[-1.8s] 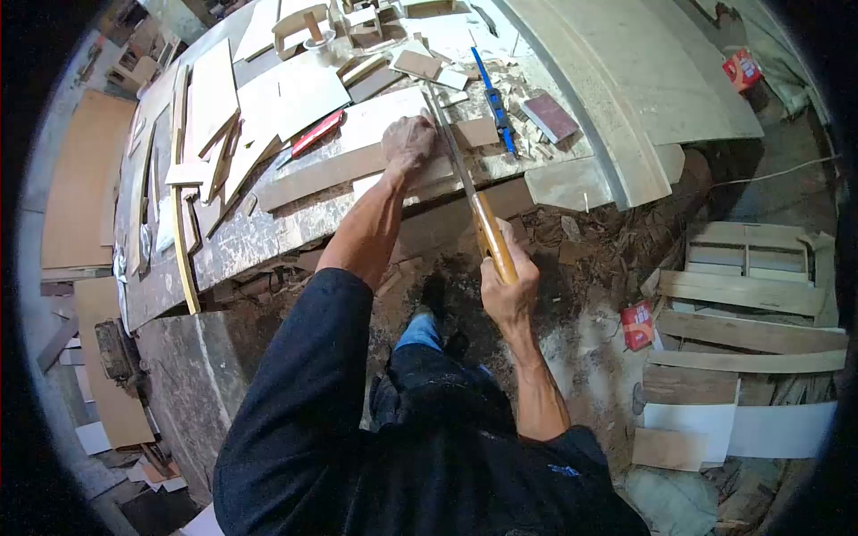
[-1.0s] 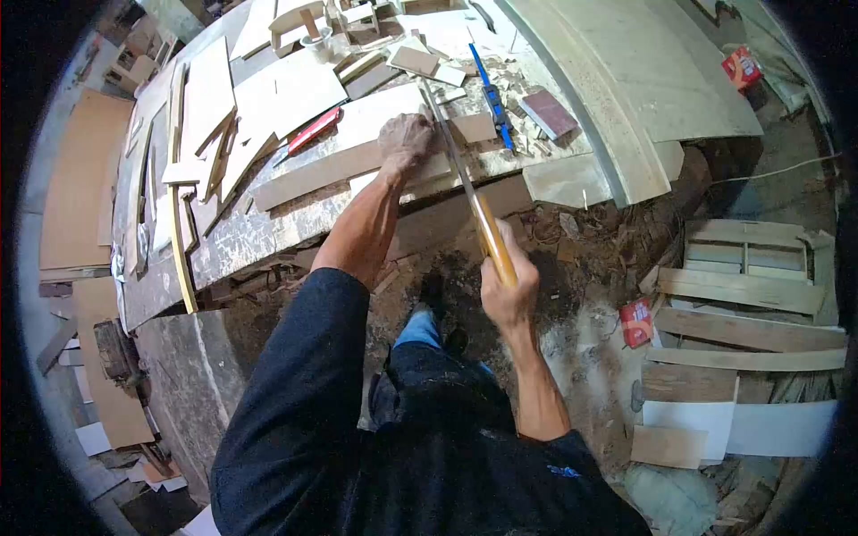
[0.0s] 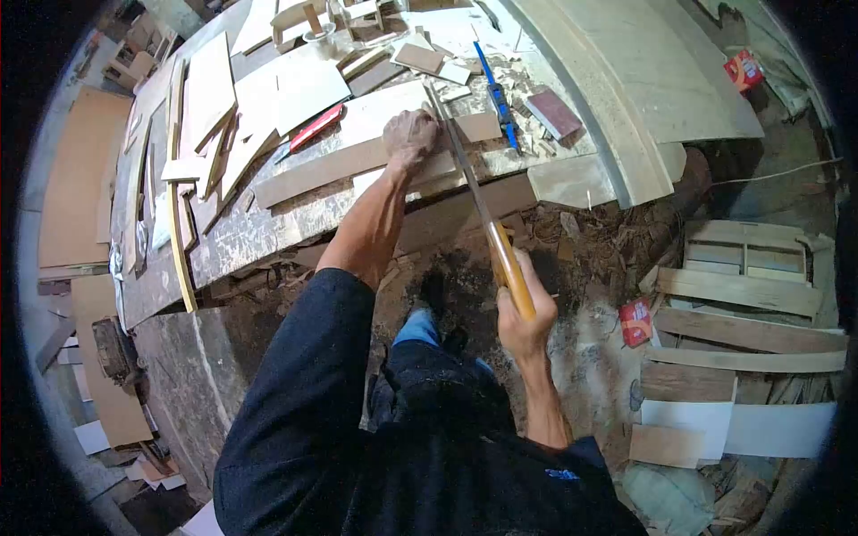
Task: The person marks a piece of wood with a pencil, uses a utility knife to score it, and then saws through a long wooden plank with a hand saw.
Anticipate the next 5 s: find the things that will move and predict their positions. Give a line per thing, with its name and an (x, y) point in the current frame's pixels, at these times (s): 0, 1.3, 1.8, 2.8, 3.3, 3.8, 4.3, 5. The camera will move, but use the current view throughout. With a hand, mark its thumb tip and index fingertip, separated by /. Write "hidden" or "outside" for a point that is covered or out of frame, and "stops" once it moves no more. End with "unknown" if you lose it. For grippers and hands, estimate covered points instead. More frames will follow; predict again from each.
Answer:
hand saw with yellow wooden handle: (483, 209) (485, 224) (490, 233) (476, 190) (478, 195) (471, 183) (474, 188) (494, 234)
right hand: (513, 291)/(515, 253) (518, 313)/(524, 274) (517, 324)/(526, 284) (498, 255)/(504, 214) (504, 273)/(509, 233) (490, 246)/(498, 209) (494, 251)/(502, 212) (522, 325)/(534, 288)

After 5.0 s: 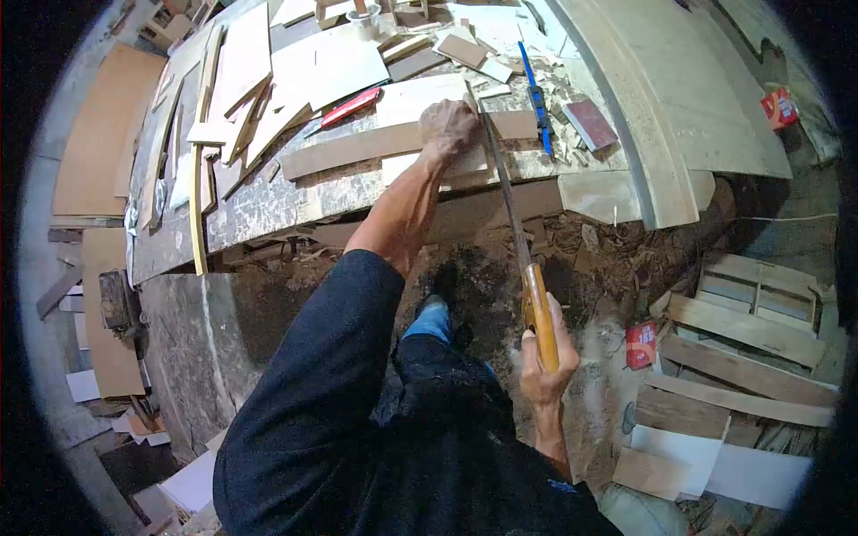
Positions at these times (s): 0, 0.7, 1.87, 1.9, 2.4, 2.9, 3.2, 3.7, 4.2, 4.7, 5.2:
hand saw with yellow wooden handle: (519, 237) (516, 215) (513, 205) (517, 219) (518, 229) (514, 223) (503, 185) (500, 177) (501, 190) (503, 180) (504, 183)
left hand: (474, 104)/(466, 119) (469, 119)/(462, 120) (470, 113)/(461, 111) (471, 110)/(461, 109) (465, 106)/(458, 110) (464, 108)/(461, 111) (465, 103)/(455, 108) (463, 103)/(456, 107) (462, 94)/(455, 108) (468, 103)/(459, 108) (468, 106)/(459, 101)
right hand: (534, 333)/(551, 297) (538, 298)/(548, 257) (533, 291)/(543, 251) (536, 306)/(546, 265) (534, 314)/(543, 276) (532, 312)/(542, 274) (516, 262)/(525, 218) (515, 243)/(526, 203) (512, 254)/(527, 217) stops

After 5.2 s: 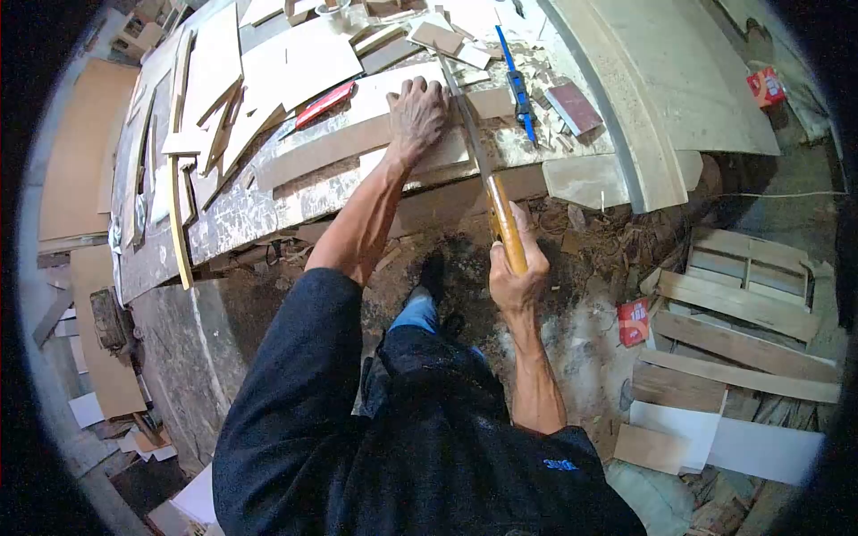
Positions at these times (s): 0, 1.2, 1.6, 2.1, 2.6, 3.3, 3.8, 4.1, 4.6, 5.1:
hand saw with yellow wooden handle: (487, 176) (495, 210) (498, 220) (497, 223) (498, 224) (495, 213) (484, 182) (489, 196) (492, 194) (485, 182)
left hand: (446, 96)/(436, 91) (452, 120)/(438, 98) (450, 114)/(437, 97) (446, 102)/(427, 98) (444, 102)/(436, 106) (446, 98)/(440, 94) (449, 106)/(438, 99) (447, 104)/(442, 104) stops
right hand: (504, 244)/(512, 205) (515, 288)/(528, 250) (518, 301)/(529, 264) (515, 311)/(530, 273) (519, 313)/(535, 278) (512, 301)/(523, 262) (502, 253)/(510, 215) (510, 276)/(522, 235) (514, 274)/(522, 235) (504, 257)/(511, 216)

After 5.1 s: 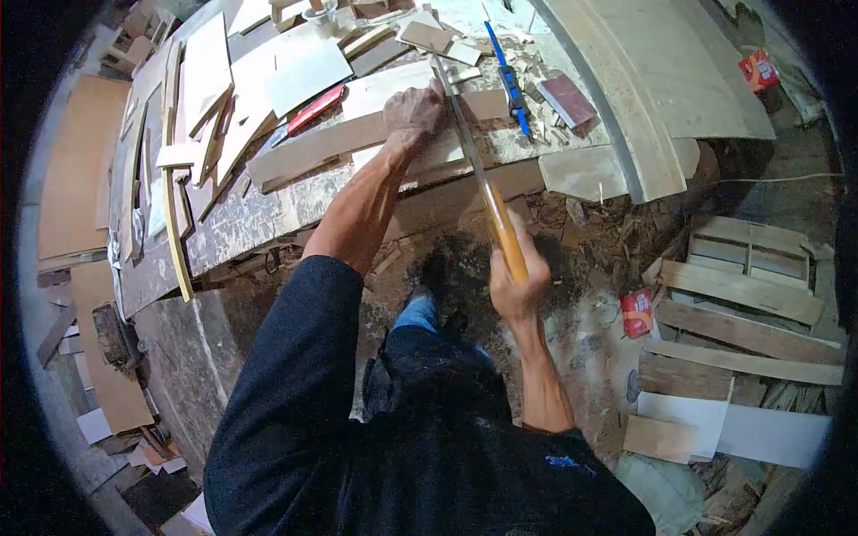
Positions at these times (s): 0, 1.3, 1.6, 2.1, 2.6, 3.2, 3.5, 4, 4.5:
hand saw with yellow wooden handle: (481, 180) (492, 215) (475, 161) (471, 154) (469, 157) (467, 153) (472, 154) (471, 157) (489, 208)
left hand: (436, 98)/(430, 102) (434, 95)/(427, 96) (437, 99)/(432, 95) (434, 95)/(427, 95) (428, 104)/(431, 97) (431, 83)/(423, 94) (434, 74)/(422, 98) (438, 72)/(422, 100) (430, 77)/(423, 93)
right hand: (504, 254)/(509, 213) (516, 301)/(526, 263) (493, 228)/(501, 186) (488, 220)/(498, 180) (483, 221)/(496, 183) (479, 224)/(494, 185) (482, 222)/(496, 180) (483, 220)/(497, 184) (506, 296)/(520, 255)

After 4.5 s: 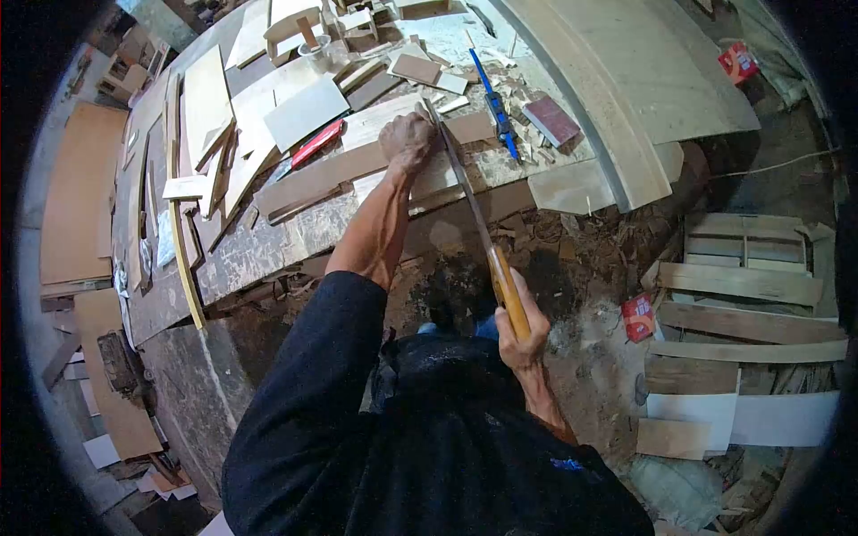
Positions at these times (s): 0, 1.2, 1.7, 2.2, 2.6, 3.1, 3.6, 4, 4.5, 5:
hand saw with yellow wooden handle: (483, 230) (468, 189) (468, 192) (490, 242) (474, 197) (464, 182) (467, 188) (489, 234) (467, 192) (473, 198)
right hand: (504, 309)/(514, 271) (489, 254)/(494, 217) (485, 258)/(495, 220) (516, 332)/(524, 294) (494, 259)/(499, 221) (490, 246)/(494, 207) (484, 253)/(492, 218) (518, 320)/(526, 281) (485, 255)/(492, 220) (490, 267)/(499, 227)

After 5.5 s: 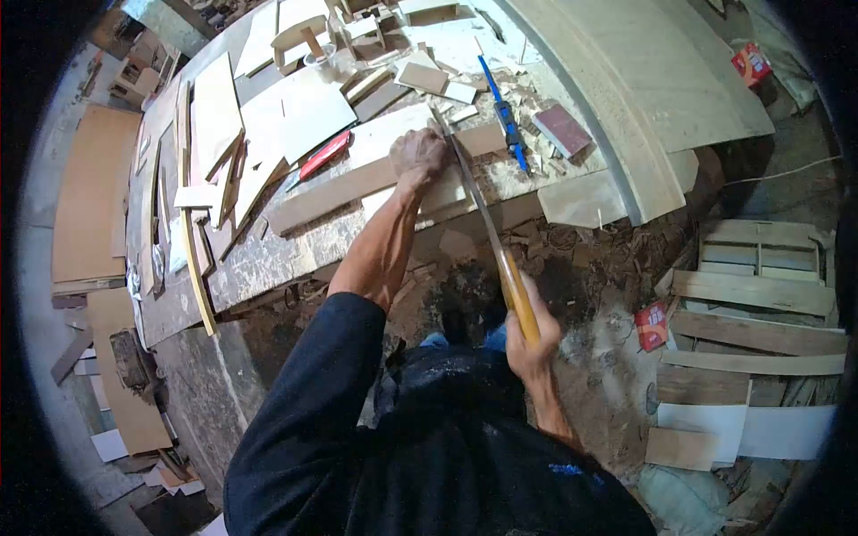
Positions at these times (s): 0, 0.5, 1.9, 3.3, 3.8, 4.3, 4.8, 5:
hand saw with yellow wooden handle: (492, 233) (483, 220) (494, 252) (478, 217) (498, 258) (478, 218) (485, 244) (493, 260)
right hand: (516, 314)/(523, 275) (504, 295)/(511, 257) (517, 336)/(528, 296) (496, 283)/(503, 247) (524, 348)/(533, 310) (495, 278)/(504, 246) (505, 323)/(516, 283) (516, 353)/(527, 317)

